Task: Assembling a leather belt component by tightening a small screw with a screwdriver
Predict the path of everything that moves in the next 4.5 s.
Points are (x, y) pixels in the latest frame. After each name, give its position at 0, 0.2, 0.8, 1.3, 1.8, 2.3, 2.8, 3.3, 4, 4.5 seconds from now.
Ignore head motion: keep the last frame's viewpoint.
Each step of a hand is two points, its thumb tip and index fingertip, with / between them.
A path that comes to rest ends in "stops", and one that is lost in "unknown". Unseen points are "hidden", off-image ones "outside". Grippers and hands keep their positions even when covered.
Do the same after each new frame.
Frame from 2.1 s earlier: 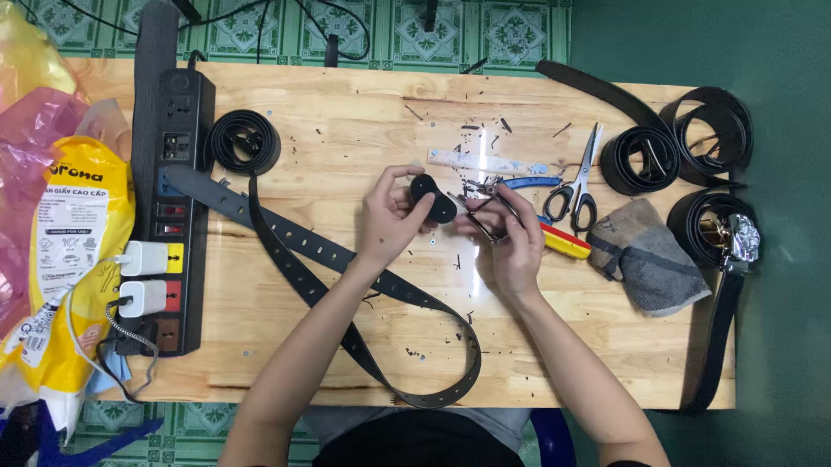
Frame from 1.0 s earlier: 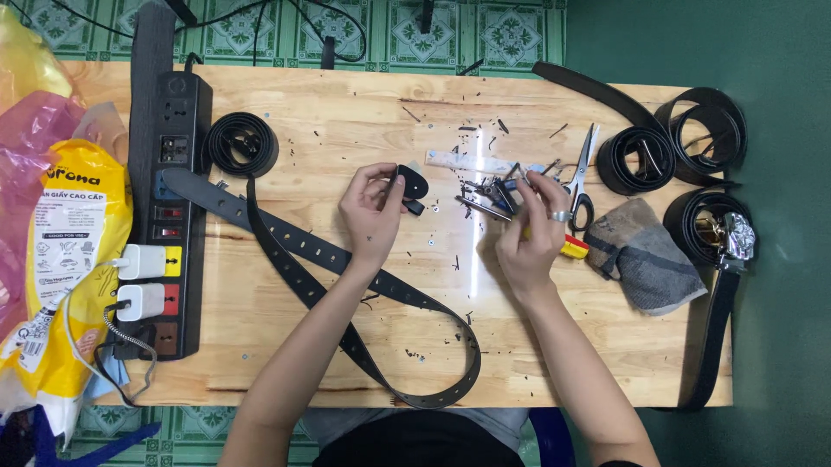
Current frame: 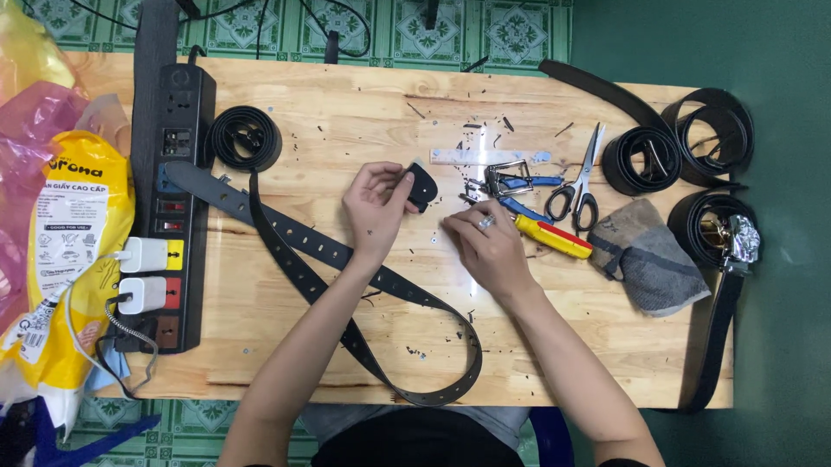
black oval leather piece: (421, 185) (419, 192) (447, 206) (373, 147) (436, 165) (439, 188) (472, 175) stops
small translucent whitish piece: (417, 161) (417, 161) (417, 161) (417, 161) (417, 161) (417, 161) (420, 170) (446, 195) (462, 204) (467, 205)
small black leather keeper loop: (417, 203) (417, 203) (417, 203) (417, 203) (436, 215) (454, 225) stops
left hand: (410, 177)/(401, 169) (409, 180)/(412, 171) (440, 200)/(426, 212) (379, 183)/(380, 146) (454, 223)/(436, 162) (426, 195)/(444, 187) (415, 190)/(424, 160) (435, 193)/(445, 183) (462, 214)/(460, 191) (461, 216)/(464, 199)
right hand: (454, 219)/(442, 223) (464, 221)/(450, 219) (473, 212)/(474, 211) (469, 215)/(470, 212) (479, 212)/(474, 208) (479, 212)/(472, 211) (482, 214)/(473, 212) (473, 213)/(472, 208) (474, 214)/(473, 213) (466, 213)/(471, 208)

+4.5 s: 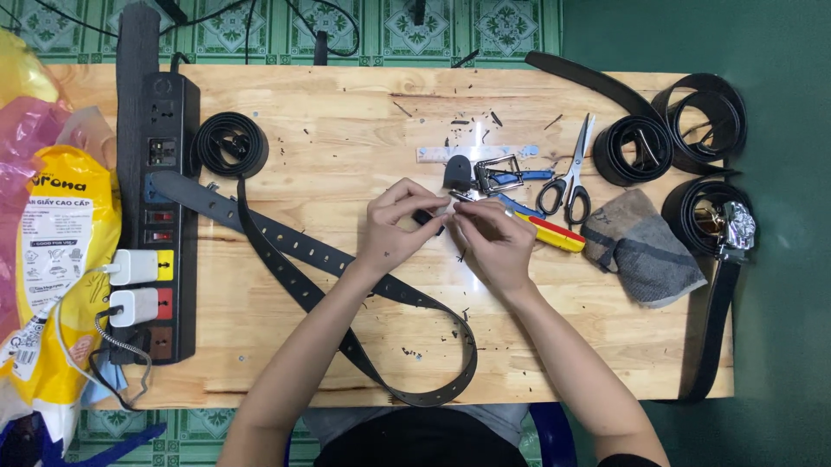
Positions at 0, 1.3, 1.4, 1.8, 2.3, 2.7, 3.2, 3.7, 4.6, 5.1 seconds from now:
left hand: (448, 215)/(450, 198) (448, 213)/(448, 204) (446, 210)/(446, 201) (444, 209)/(445, 193) (445, 213)/(446, 196) (448, 214)/(449, 202) (450, 215)/(449, 207) (447, 209)/(443, 188) (452, 213)/(455, 202) (435, 202)/(436, 190)
right hand: (452, 211)/(457, 207) (451, 225)/(471, 189) (450, 226)/(469, 190) (453, 223)/(466, 190) (454, 217)/(456, 196) (444, 225)/(449, 211) (445, 226)/(449, 214) (453, 218)/(454, 205) (453, 219)/(454, 212) (457, 219)/(466, 212)

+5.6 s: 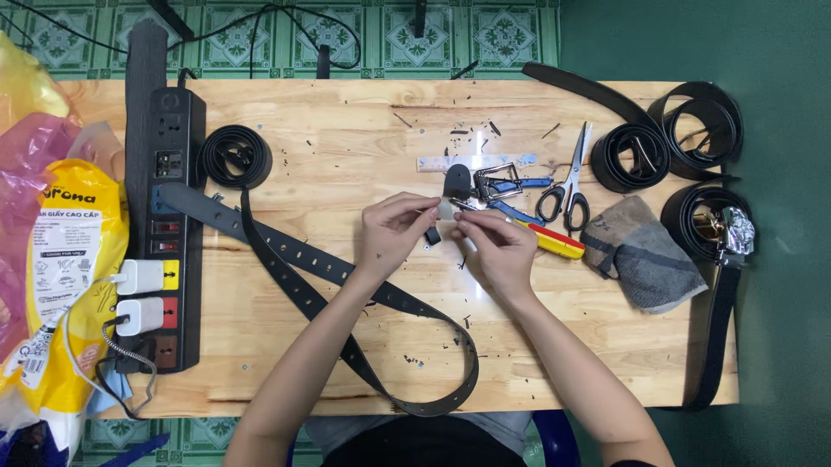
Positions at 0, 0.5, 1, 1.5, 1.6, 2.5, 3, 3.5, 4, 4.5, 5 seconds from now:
small translucent whitish piece: (447, 210) (453, 217) (450, 218) (450, 226) (449, 227) (448, 231) (456, 221) (460, 227) (461, 227) (459, 225) (452, 238)
left hand: (437, 210)/(439, 196) (446, 220)/(453, 208) (451, 228)/(452, 210) (451, 230)/(453, 214) (450, 231)/(452, 215) (448, 234)/(450, 224) (456, 227)/(455, 214) (451, 229)/(453, 214) (452, 231)/(454, 218) (445, 224)/(452, 210) (465, 259)/(472, 219)
right hand: (451, 224)/(459, 216) (451, 224)/(456, 220) (452, 227)/(457, 201) (447, 233)/(444, 204) (447, 234)/(444, 208) (446, 235)/(443, 216) (449, 229)/(451, 202) (444, 235)/(456, 212) (447, 234)/(456, 213) (446, 232)/(451, 217) (446, 244)/(446, 231)

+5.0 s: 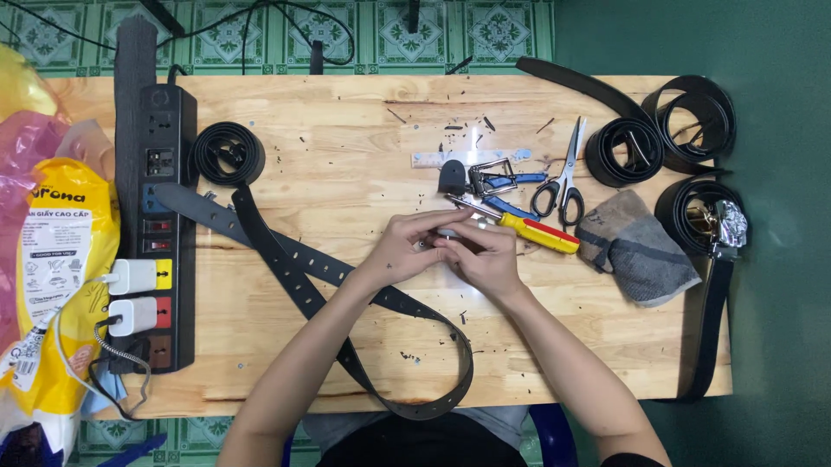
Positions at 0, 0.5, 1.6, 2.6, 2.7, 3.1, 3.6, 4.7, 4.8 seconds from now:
small translucent whitish piece: (447, 233) (446, 233) (449, 228) (449, 225) (447, 225) (447, 225) (455, 215) stops
left hand: (460, 255)/(467, 214) (460, 254)/(463, 217) (460, 250)/(455, 192) (444, 223)/(445, 215) (441, 222)/(445, 214) (440, 219)/(446, 215) (437, 214)/(442, 204) stops
right hand: (441, 240)/(441, 227) (438, 240)/(438, 227) (435, 232)/(443, 216) (442, 231)/(446, 210) (441, 232)/(445, 209) (441, 232)/(445, 209) (453, 227)/(451, 200) (456, 222)/(458, 197) (457, 221)/(459, 202)

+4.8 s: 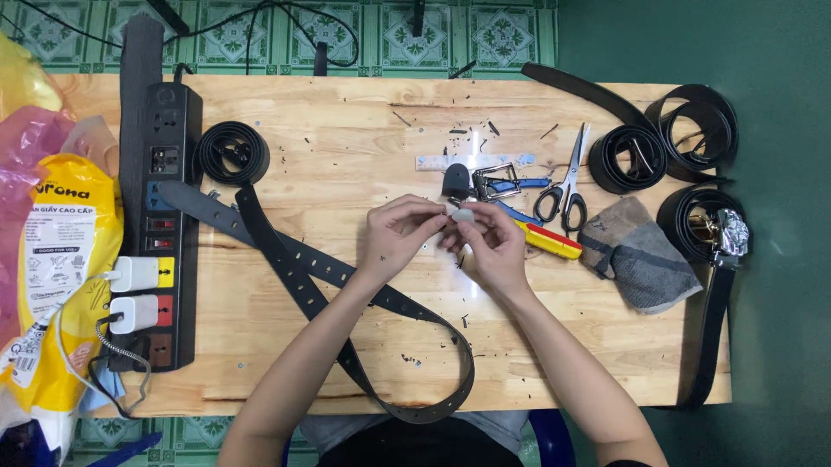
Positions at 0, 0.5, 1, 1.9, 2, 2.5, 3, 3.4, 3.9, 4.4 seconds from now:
small translucent whitish piece: (461, 214) (461, 218) (457, 219) (456, 224) (456, 223) (458, 223) (456, 226) (455, 227) (452, 230) (457, 224)
left hand: (446, 219)/(446, 207) (447, 218)/(449, 208) (448, 217)/(449, 214) (448, 225)/(447, 226) stops
right hand: (461, 224)/(464, 205) (458, 224)/(457, 211) (453, 227)/(453, 212) (456, 230)/(453, 210) (456, 230)/(451, 210) (460, 226)/(453, 207) (460, 228)/(453, 209) (459, 229)/(452, 213) (457, 234)/(451, 214) (459, 228)/(446, 210)

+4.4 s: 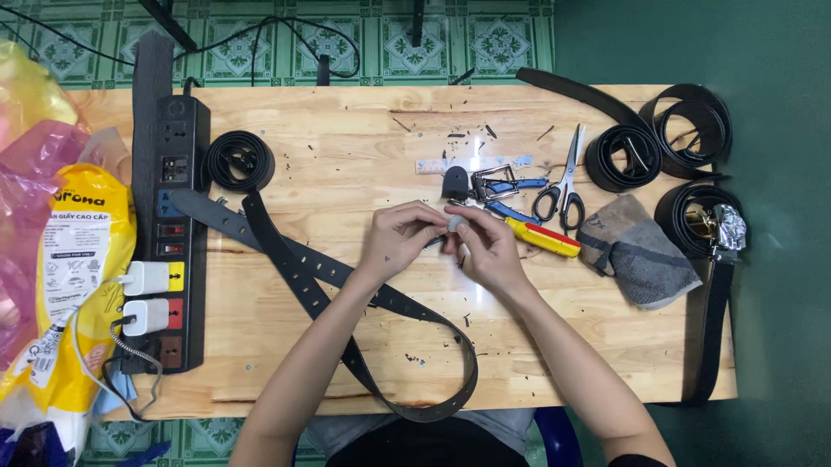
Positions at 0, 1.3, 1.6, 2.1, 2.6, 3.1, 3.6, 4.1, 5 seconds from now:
small translucent whitish piece: (456, 223) (459, 239) (455, 239) (454, 237) (457, 232) (456, 242) (454, 240) (450, 242) (448, 227)
left hand: (447, 226)/(448, 225) (426, 223)/(451, 229) (422, 219)/(449, 225) (446, 235)/(450, 237) (449, 241)/(452, 238) (448, 244)/(450, 248) (450, 245)/(448, 248) (444, 247)/(443, 248) (439, 221)/(436, 211)
right hand: (458, 227)/(445, 209) (443, 243)/(456, 236) (440, 245)/(449, 238) (443, 242)/(450, 232) (447, 244)/(446, 208) (443, 249)/(458, 239) (444, 247)/(459, 234) (443, 246)/(454, 237) (449, 239)/(455, 225)

